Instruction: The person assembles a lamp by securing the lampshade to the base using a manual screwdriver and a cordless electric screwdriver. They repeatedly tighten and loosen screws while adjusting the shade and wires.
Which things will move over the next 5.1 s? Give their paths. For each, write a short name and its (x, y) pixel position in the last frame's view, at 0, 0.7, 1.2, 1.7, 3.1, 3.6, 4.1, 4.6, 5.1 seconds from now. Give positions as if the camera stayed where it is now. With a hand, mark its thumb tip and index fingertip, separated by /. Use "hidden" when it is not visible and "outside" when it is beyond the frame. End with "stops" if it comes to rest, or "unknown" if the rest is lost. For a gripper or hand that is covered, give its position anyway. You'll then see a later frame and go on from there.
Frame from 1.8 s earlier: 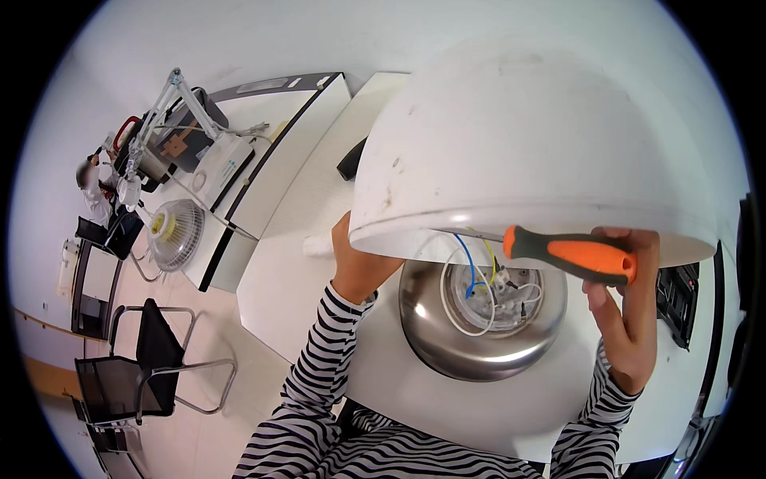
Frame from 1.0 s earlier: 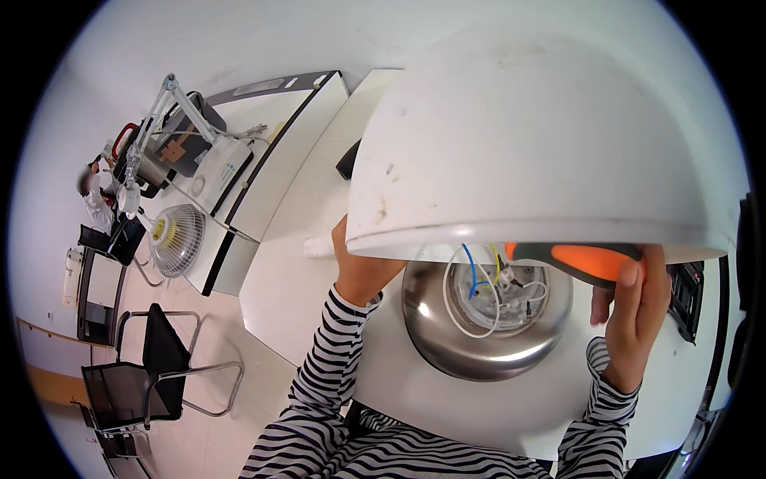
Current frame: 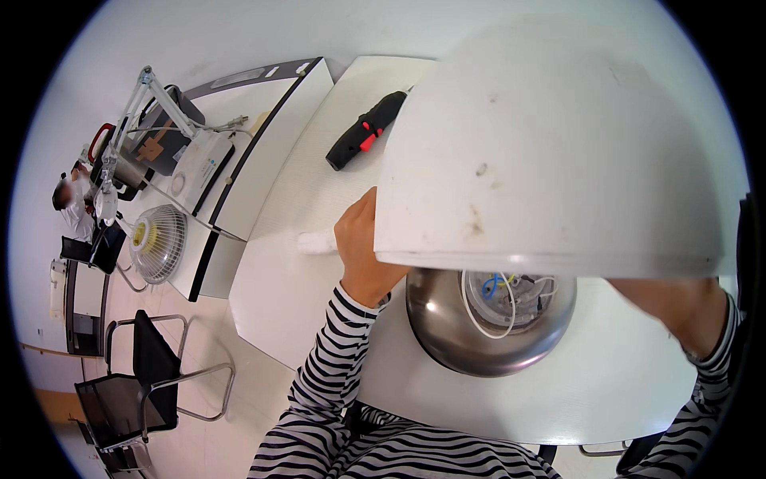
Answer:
white dome lampshade with arm: (545, 162) (553, 162) (561, 158) (568, 149) (565, 154) (566, 153) (563, 144) stops
orange and gray manual screwdriver: hidden (576, 290) hidden hidden hidden hidden (541, 257) (548, 239) (544, 247)
left hand: (433, 224)/(413, 194) (433, 221)/(407, 187) (439, 221)/(410, 178) (432, 226)/(397, 182) (437, 223)/(405, 181) (431, 223)/(399, 182) (437, 218)/(397, 178) (434, 217)/(398, 176) (441, 219)/(402, 181)
right hand: (585, 246)/(587, 217) (563, 301)/(565, 282) (579, 248)/(569, 221) (567, 251)/(575, 220) (582, 252)/(579, 215) (571, 229)/(577, 200) (535, 267)/(547, 285) (572, 238)/(573, 213) (540, 257)/(553, 254)

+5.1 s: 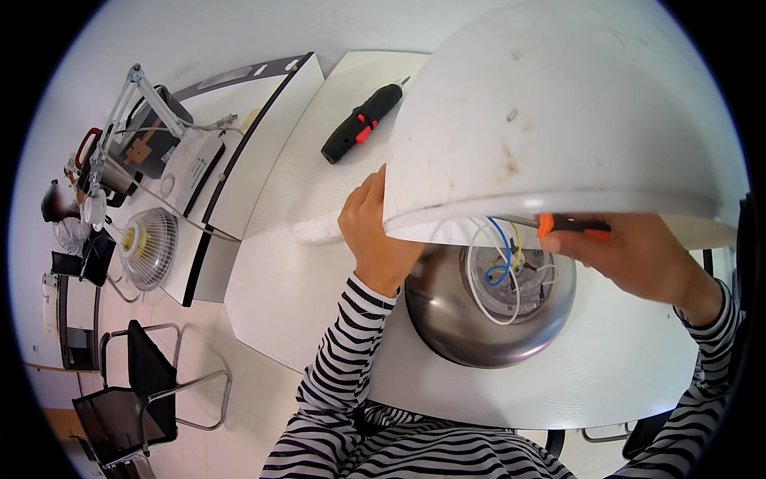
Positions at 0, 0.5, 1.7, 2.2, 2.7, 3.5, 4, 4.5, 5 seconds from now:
white dome lampshade with arm: (557, 129) (555, 133) (530, 146) (530, 148) (525, 155) (527, 150) (518, 153) (524, 139) (524, 147)
orange and gray manual screwdriver: (551, 225) (546, 228) (557, 207) (567, 203) (571, 209) (568, 216) (556, 224) (534, 260) (561, 243)
left hand: (441, 207)/(400, 170) (429, 204)/(393, 170) (439, 195)/(417, 169) (441, 185)/(420, 161) (435, 184)/(419, 162) (443, 186)/(414, 159) (439, 189)/(406, 160) (429, 180)/(400, 146) (425, 190)/(400, 179)
right hand: (549, 235)/(559, 232) (567, 240)/(558, 207) (572, 205)/(572, 183) (563, 231)/(570, 201) (588, 225)/(575, 212) (584, 238)/(586, 228) (574, 220)/(565, 221) (552, 275)/(538, 262) (553, 250)/(549, 224)

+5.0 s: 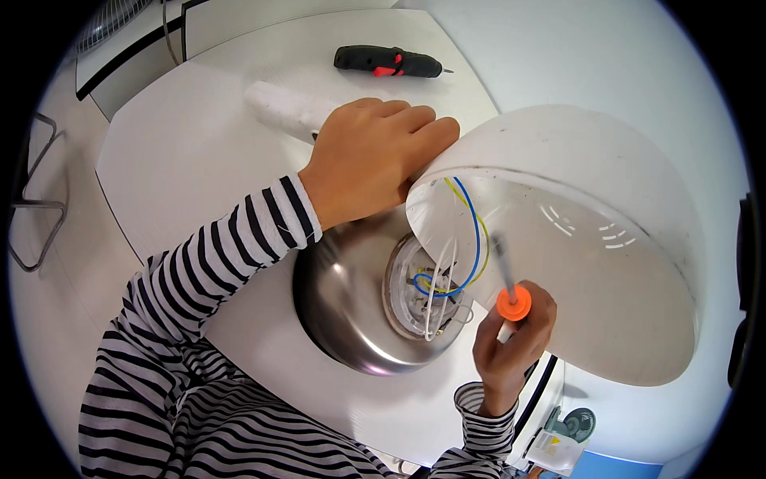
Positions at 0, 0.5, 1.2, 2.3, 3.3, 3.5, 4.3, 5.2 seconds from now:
white dome lampshade with arm: (563, 222) (565, 216) (576, 219) (580, 212) (578, 216) (580, 218) (584, 218) (572, 219)
orange and gray manual screwdriver: (513, 303) (527, 310) (479, 211) (497, 211) (480, 219) (481, 218) (472, 195) (461, 201)
left hand: (441, 170)/(438, 141) (442, 168)/(439, 139) (456, 211)/(443, 132) (438, 169)/(444, 139) (444, 177)/(440, 136) (443, 178)/(441, 137) (436, 169)/(440, 136) (444, 168)/(438, 138)
right hand: (495, 303)/(520, 284) (500, 245)/(508, 230) (447, 192)/(472, 190) (462, 188)/(475, 173) (458, 190)/(467, 171) (460, 189)/(469, 170) (449, 187)/(475, 175) (423, 190)/(455, 176)

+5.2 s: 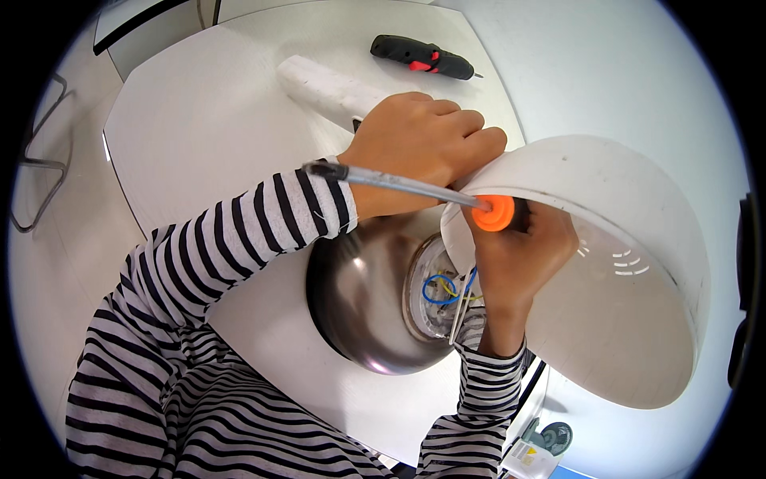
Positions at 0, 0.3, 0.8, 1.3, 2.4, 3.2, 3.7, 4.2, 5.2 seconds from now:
white dome lampshade with arm: (592, 242) (601, 250) (593, 245) (595, 246) (587, 245) (583, 244) (581, 240) (581, 241) (578, 233)
orange and gray manual screwdriver: (492, 210) (518, 226) (518, 254) (497, 219) (481, 212) (540, 305) (546, 282) (544, 279) (559, 282)
left hand: (476, 174)/(476, 144) (466, 186)/(480, 154) (464, 187)/(475, 139) (475, 200)/(477, 138) (474, 178)/(471, 148) (467, 184)/(474, 143) (466, 191)/(474, 136) (468, 193)/(476, 136) (485, 181)/(482, 147)
right hand: (456, 194)/(489, 184) (487, 198)/(512, 191) (488, 210)/(508, 204) (477, 206)/(503, 203) (466, 200)/(490, 192) (530, 280)/(552, 274) (548, 263)/(563, 265) (544, 261)/(561, 260) (561, 264)/(582, 256)

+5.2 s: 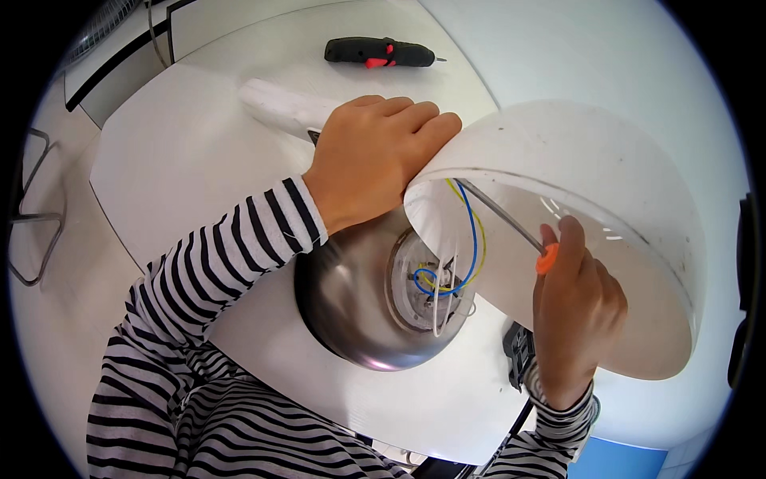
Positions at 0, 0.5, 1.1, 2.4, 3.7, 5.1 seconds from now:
white dome lampshade with arm: (557, 206) (561, 205) (560, 210) (558, 210) (587, 234) (567, 228)
orange and gray manual screwdriver: (548, 259) (540, 262) (541, 260) (526, 274) (548, 301) (545, 278)
left hand: (452, 169)/(443, 136) (446, 185)/(443, 128) (446, 183)/(441, 132) (448, 168)/(439, 138) (421, 188)/(431, 143) (414, 177)/(412, 125)
right hand: (548, 240)/(568, 229) (537, 271)/(544, 222) (537, 286)/(556, 244) (547, 307)/(547, 295) (554, 316)/(554, 292) (561, 335)/(603, 323)

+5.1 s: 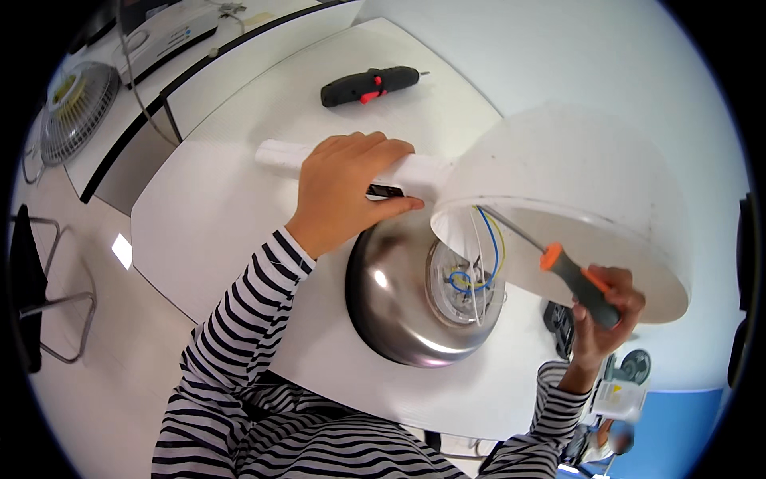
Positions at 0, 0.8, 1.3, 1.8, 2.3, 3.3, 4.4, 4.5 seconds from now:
white dome lampshade with arm: (563, 210) (569, 210) (576, 195) (576, 195) (575, 194) (562, 197) stops
orange and gray manual screwdriver: (554, 259) (557, 235) (553, 239) (552, 246) (547, 263) (483, 395) (524, 357) (519, 350)
left hand: (419, 198)/(405, 154) (410, 200)/(405, 153) (410, 197)/(404, 152) (407, 198)/(400, 151) (406, 197)/(400, 149) (399, 357)/(378, 291) (330, 119)/(336, 78) (338, 112)/(337, 81)
right hand: (577, 307)/(615, 288) (619, 261)/(614, 232) (596, 275)/(606, 250) (620, 267)/(621, 235) (571, 290)/(586, 288) (505, 379)/(516, 370) (517, 375)/(528, 364) (514, 369)/(526, 357)

